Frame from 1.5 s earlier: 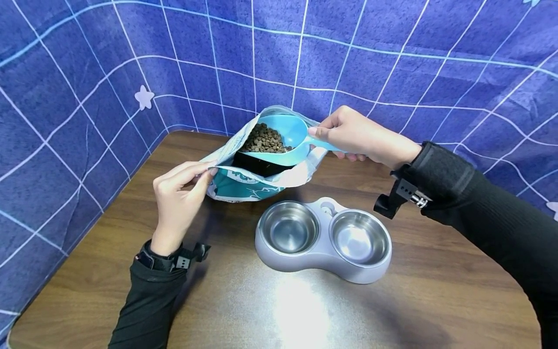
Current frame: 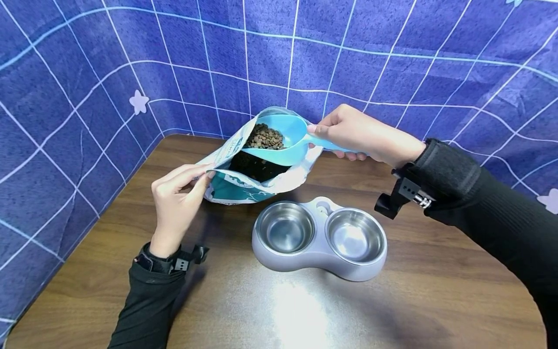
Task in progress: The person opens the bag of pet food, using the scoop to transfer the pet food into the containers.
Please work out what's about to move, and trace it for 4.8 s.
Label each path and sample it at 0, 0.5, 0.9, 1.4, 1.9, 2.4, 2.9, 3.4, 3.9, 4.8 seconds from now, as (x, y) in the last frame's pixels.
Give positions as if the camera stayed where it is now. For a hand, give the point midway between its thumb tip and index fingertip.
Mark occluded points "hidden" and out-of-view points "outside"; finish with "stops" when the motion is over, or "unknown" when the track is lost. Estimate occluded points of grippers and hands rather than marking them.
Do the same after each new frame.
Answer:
light blue plastic scoop: (285, 141) (299, 138) (309, 139) (332, 143) (372, 155) (396, 191) (395, 216) (390, 222) (387, 225) (390, 227)
right hand: (314, 139) (333, 138) (341, 142) (368, 147) (401, 158) (421, 195) (416, 217) (408, 221) (407, 223) (402, 220)

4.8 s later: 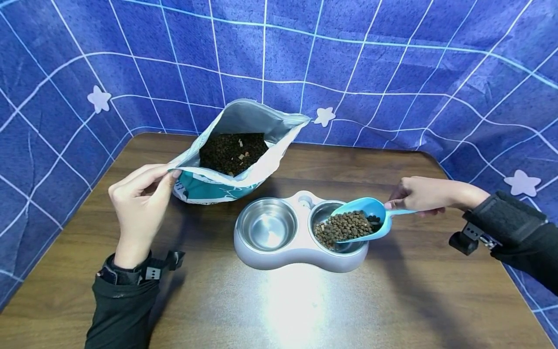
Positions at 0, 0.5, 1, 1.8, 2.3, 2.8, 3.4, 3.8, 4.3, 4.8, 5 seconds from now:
light blue plastic scoop: (371, 219) (373, 217) (373, 213) (377, 209) (378, 178) (346, 110) (272, 123) (257, 127) (250, 133) (251, 139) (254, 141)
right hand: (382, 211) (385, 209) (385, 206) (389, 203) (394, 168) (393, 98) (295, 111) (284, 116) (273, 123) (281, 134) (281, 137)

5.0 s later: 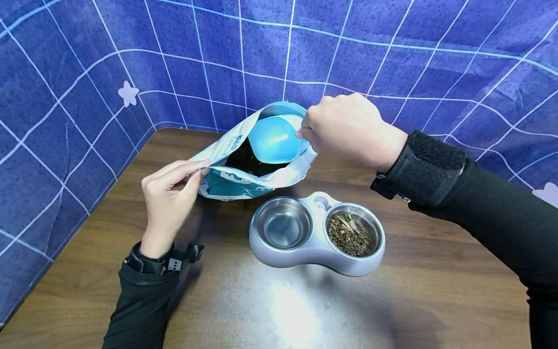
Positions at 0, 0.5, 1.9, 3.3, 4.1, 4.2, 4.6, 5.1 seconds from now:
light blue plastic scoop: (279, 140) (278, 147) hidden (263, 159) (257, 160) stops
right hand: (306, 136) (294, 144) (267, 137) (268, 149) (261, 148) stops

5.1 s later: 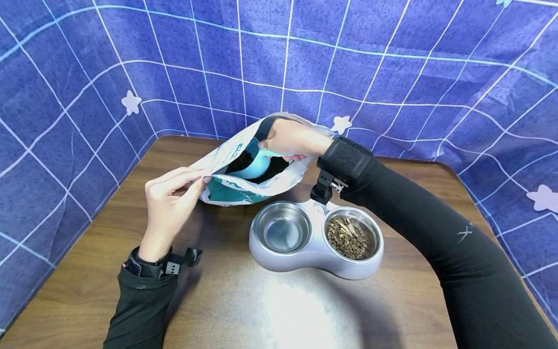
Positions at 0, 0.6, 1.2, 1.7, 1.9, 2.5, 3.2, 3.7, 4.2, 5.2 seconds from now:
light blue plastic scoop: (255, 162) (257, 162) (259, 159) (261, 156) (263, 156) (268, 152) (273, 148) (276, 146) (281, 143) (288, 142)
right hand: (261, 151) (267, 151) (269, 152) (269, 150) (270, 149) (283, 149) (290, 144) (294, 142) (299, 139) (310, 139)

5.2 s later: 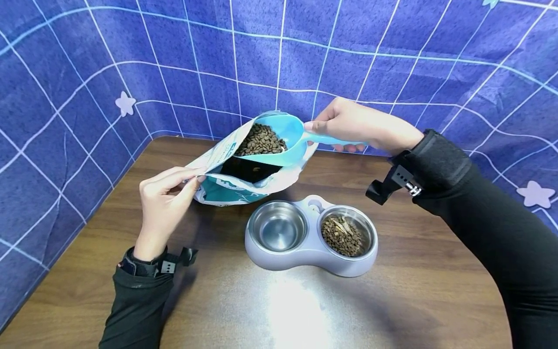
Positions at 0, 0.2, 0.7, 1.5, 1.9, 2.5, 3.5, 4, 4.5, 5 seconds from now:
light blue plastic scoop: (282, 141) (284, 141) (292, 141) (311, 139) (325, 139) (343, 147) (356, 170) (358, 181) (343, 193) (328, 204)
right hand: (303, 138) (311, 139) (326, 140) (350, 140) (356, 142) (372, 151) (383, 170) (385, 180) (366, 190) (349, 200)

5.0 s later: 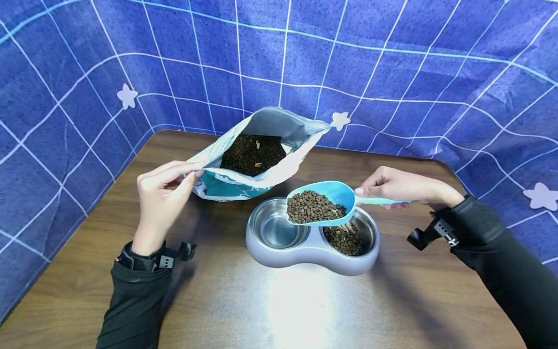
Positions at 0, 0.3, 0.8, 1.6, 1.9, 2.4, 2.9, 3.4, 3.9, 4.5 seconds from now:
light blue plastic scoop: (331, 203) (326, 209) (321, 214) (319, 214) (320, 211) (317, 210) (310, 204) (308, 203) (311, 202) (339, 190)
right hand: (353, 199) (348, 204) (345, 206) (332, 205) (331, 203) (332, 204) (327, 199) (325, 200) (333, 199) (360, 185)

